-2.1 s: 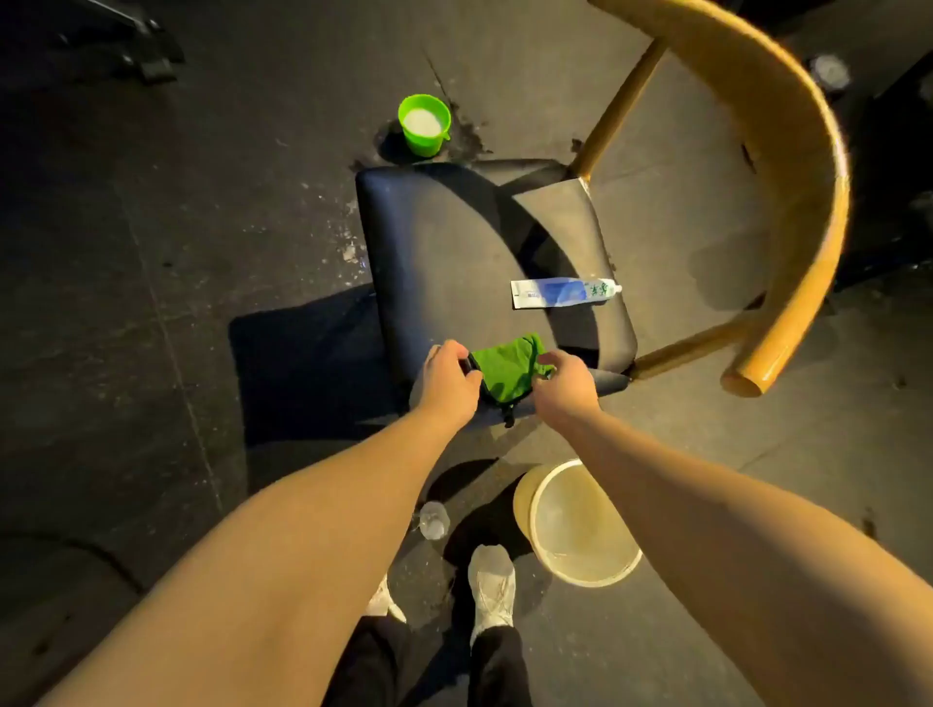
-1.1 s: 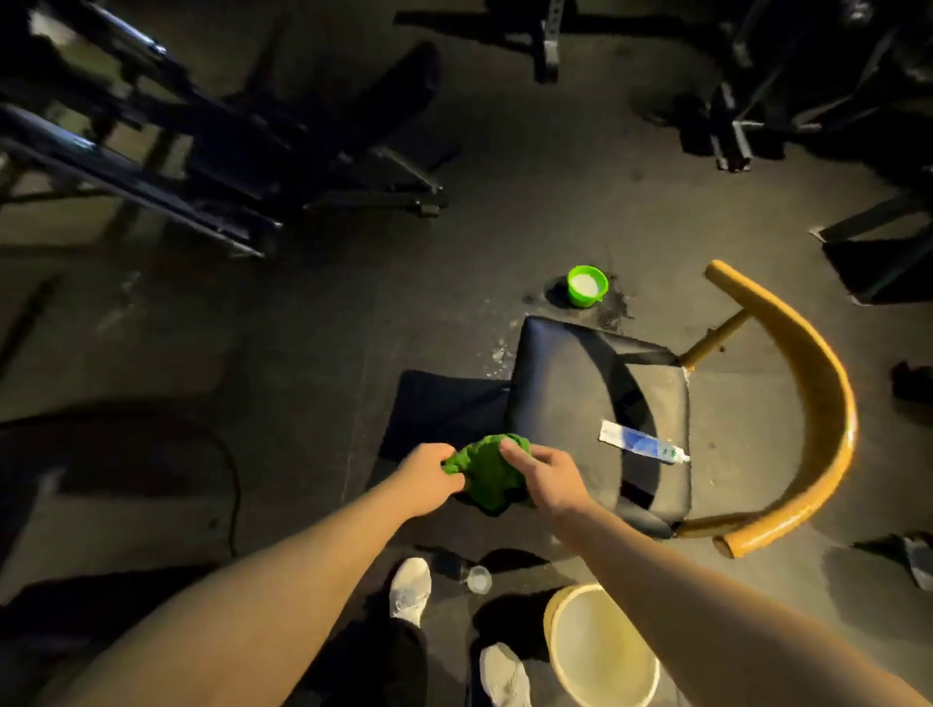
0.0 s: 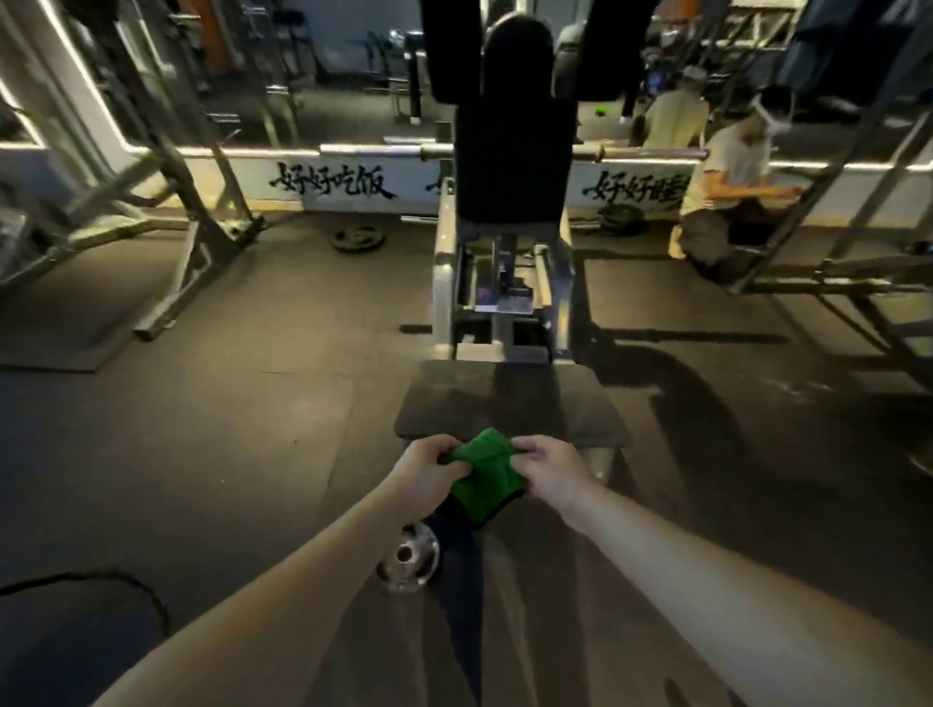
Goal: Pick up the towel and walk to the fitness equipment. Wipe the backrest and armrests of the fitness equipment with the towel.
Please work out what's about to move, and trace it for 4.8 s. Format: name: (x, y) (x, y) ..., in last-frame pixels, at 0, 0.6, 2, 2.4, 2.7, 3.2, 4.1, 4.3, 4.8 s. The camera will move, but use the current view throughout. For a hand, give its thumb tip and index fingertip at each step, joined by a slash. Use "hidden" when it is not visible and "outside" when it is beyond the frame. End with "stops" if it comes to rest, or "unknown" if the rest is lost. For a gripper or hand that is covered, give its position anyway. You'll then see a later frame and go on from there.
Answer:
green and gray towel: (485, 475) (324, 350) (337, 97) (375, 63) (382, 37) (390, 7) outside outside outside
left hand: (465, 470)/(469, 465) (291, 336)/(305, 329) (333, 87)/(340, 81) (372, 44)/(380, 44) (380, 15)/(386, 13) outside (423, 1)/outside stops
right hand: (509, 461)/(505, 451) (327, 332)/(328, 332) (339, 94)/(341, 86) (380, 57)/(388, 53) (384, 31)/(395, 28) outside outside outside outside

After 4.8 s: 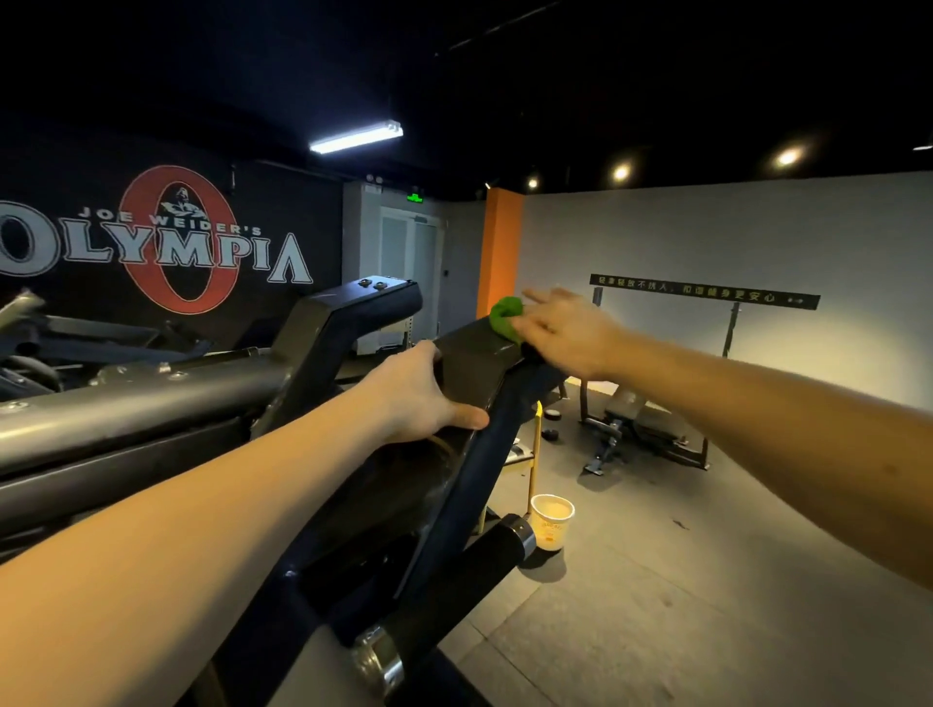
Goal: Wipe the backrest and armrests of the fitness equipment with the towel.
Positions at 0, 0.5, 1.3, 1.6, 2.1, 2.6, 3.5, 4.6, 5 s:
green and gray towel: (507, 318) (496, 337) (508, 319) (491, 306) (463, 346) (470, 358) (439, 426) (372, 461) (370, 464)
left hand: (488, 413)/(447, 352) (490, 417)/(454, 367) (491, 412)/(438, 352) (490, 414)/(445, 364) (480, 429)/(454, 419) (458, 467)/(425, 448) (378, 501)/(342, 464) (328, 527)/(270, 512) (326, 528)/(271, 510)
right hand: (509, 322)/(504, 332) (510, 339)/(497, 345) (521, 334)/(513, 340) (493, 313)/(499, 332) (471, 372)/(456, 362) (485, 377)/(464, 363) (458, 444)/(442, 432) (371, 455)/(355, 443) (371, 465)/(361, 456)

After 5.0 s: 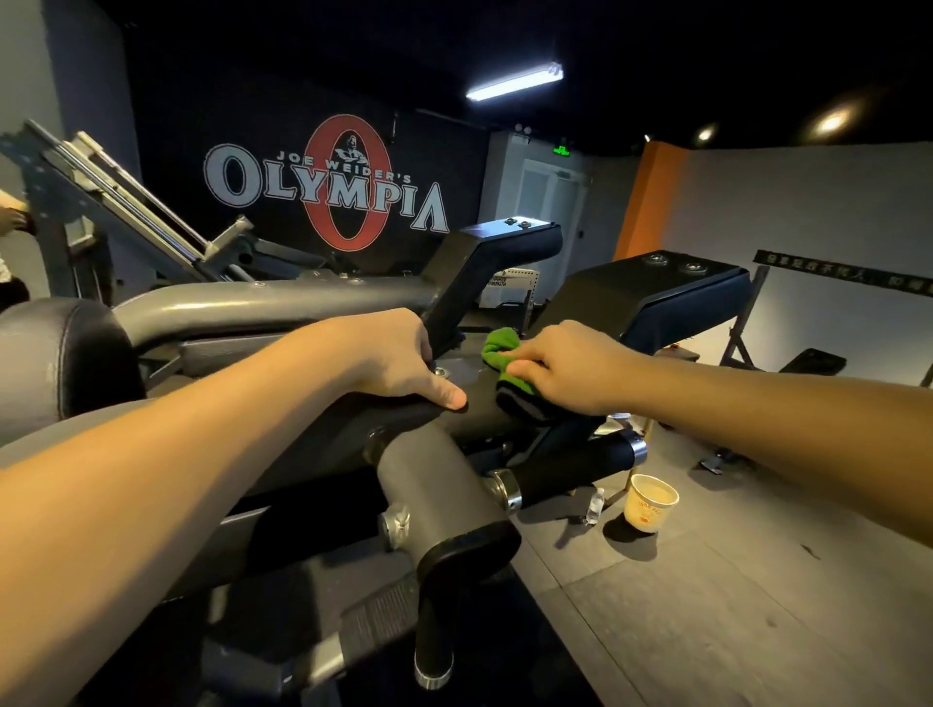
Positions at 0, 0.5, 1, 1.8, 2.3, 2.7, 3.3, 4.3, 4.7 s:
green and gray towel: (506, 364) (493, 359) (451, 353) (503, 378) (464, 369) (448, 383) (382, 369) (425, 454) (419, 502)
left hand: (470, 397)/(427, 381) (470, 399)/(425, 377) (469, 401)/(427, 364) (415, 406)/(372, 381) (413, 405)/(374, 364) (415, 405)/(374, 363) (347, 420)/(300, 369) (343, 422)/(287, 381) (341, 427)/(284, 392)
right hand: (508, 364)/(498, 358) (504, 366)/(493, 367) (462, 368)/(442, 348) (505, 412)/(473, 346) (465, 387)/(438, 338) (451, 424)/(417, 343) (387, 376)/(369, 358) (456, 474)/(399, 440) (447, 530)/(393, 507)

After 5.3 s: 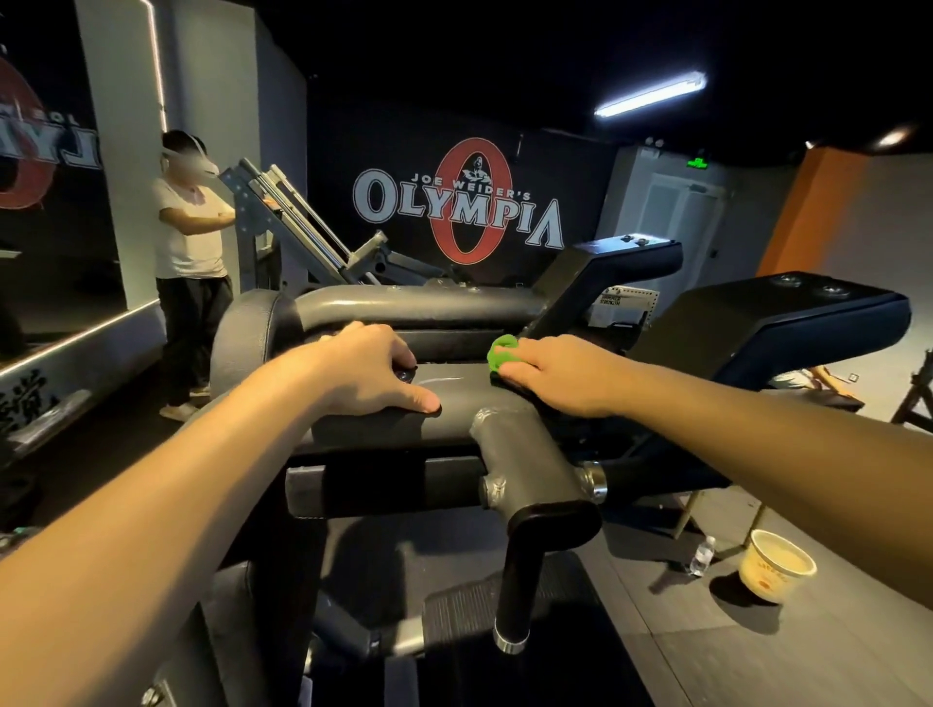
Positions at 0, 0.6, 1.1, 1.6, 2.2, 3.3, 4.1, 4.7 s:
green and gray towel: (504, 357) (482, 365) (450, 357) (477, 365) (424, 381) (413, 396) (486, 370) (359, 381)
left hand: (445, 403)/(413, 362) (448, 401)/(395, 358) (442, 403)/(395, 356) (446, 402)/(393, 360) (403, 412)/(369, 360) (381, 425)/(366, 354) (331, 422)/(308, 361) (317, 429)/(300, 357)
right hand: (507, 367)/(494, 361) (483, 369)/(495, 383) (445, 353)/(470, 376) (473, 370)/(490, 384) (415, 384)/(425, 387) (413, 399)/(417, 406) (489, 377)/(476, 368) (363, 389)/(352, 377)

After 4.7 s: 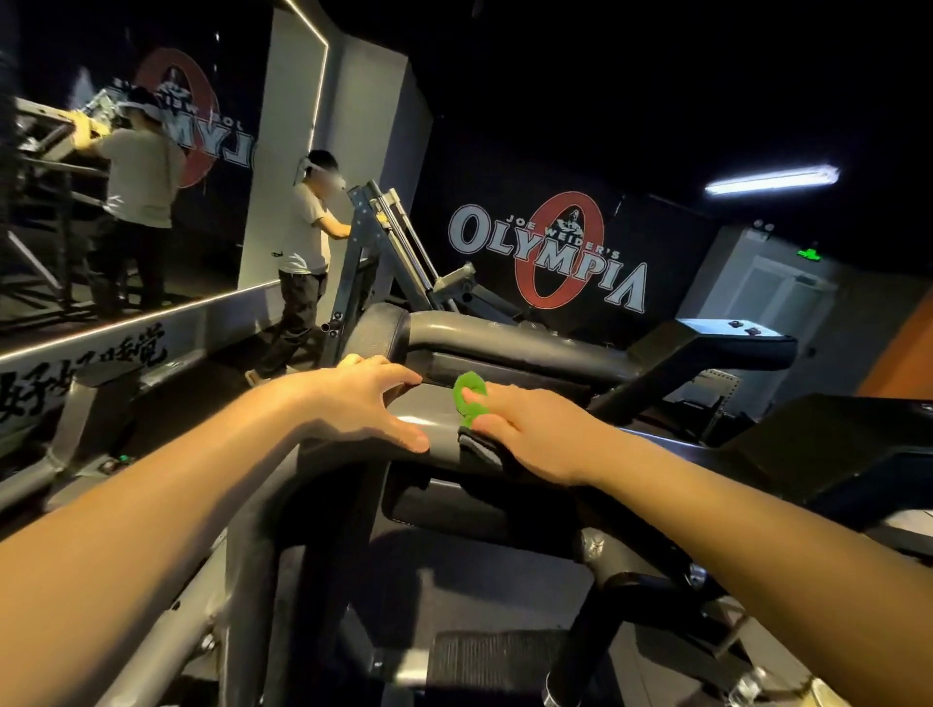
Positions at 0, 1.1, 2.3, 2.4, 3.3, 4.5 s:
green and gray towel: (472, 407) (470, 430) (428, 403) (465, 400) (399, 383) outside
left hand: (431, 442)/(421, 373) (355, 424)/(343, 387) (337, 444)/(346, 383) (338, 445)/(346, 383) (332, 441)/(342, 382) outside
right hand: (478, 416)/(464, 401) (472, 458)/(462, 428) (422, 422)/(420, 382) (456, 408)/(451, 389) (400, 378)/(402, 397) outside

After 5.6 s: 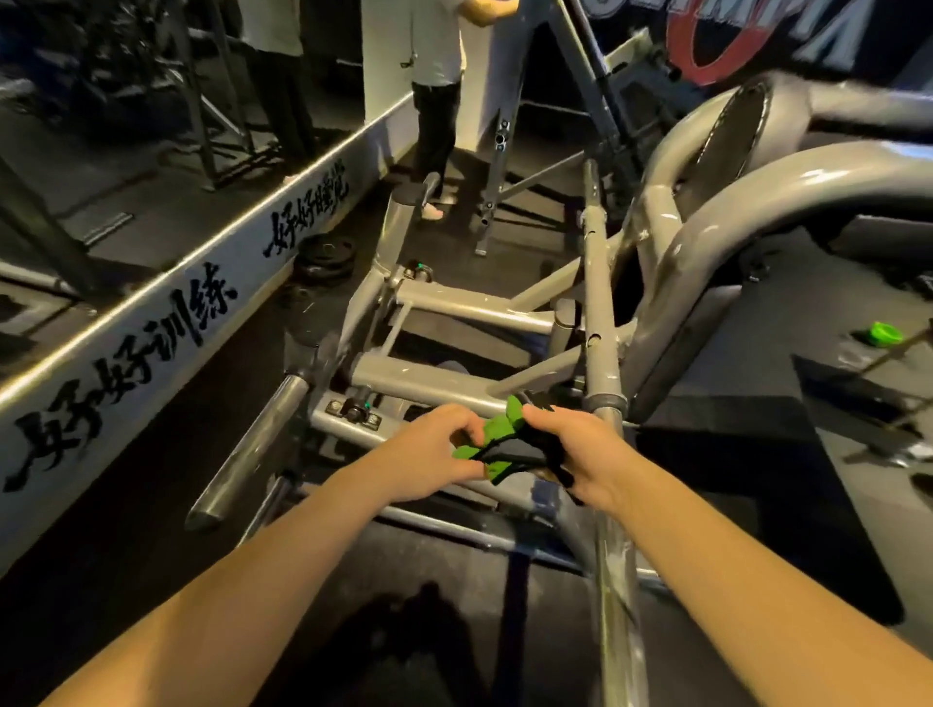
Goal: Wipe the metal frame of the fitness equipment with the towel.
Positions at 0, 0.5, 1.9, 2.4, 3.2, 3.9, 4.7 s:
green and gray towel: (509, 443) (521, 401) (610, 328) (664, 269) (892, 153) (828, 162) (855, 144)
left hand: (490, 473)/(485, 444) (499, 351)/(496, 364) (594, 322)/(624, 307) (692, 245)/(702, 242) (780, 186)/(807, 142) (748, 204)/(776, 153) (734, 211)/(758, 168)
right hand: (521, 412)/(511, 416) (542, 399)/(528, 402) (611, 334)/(665, 308) (673, 271)/(670, 269) (882, 142)/(917, 131) (830, 163)/(840, 143) (852, 141)/(862, 134)

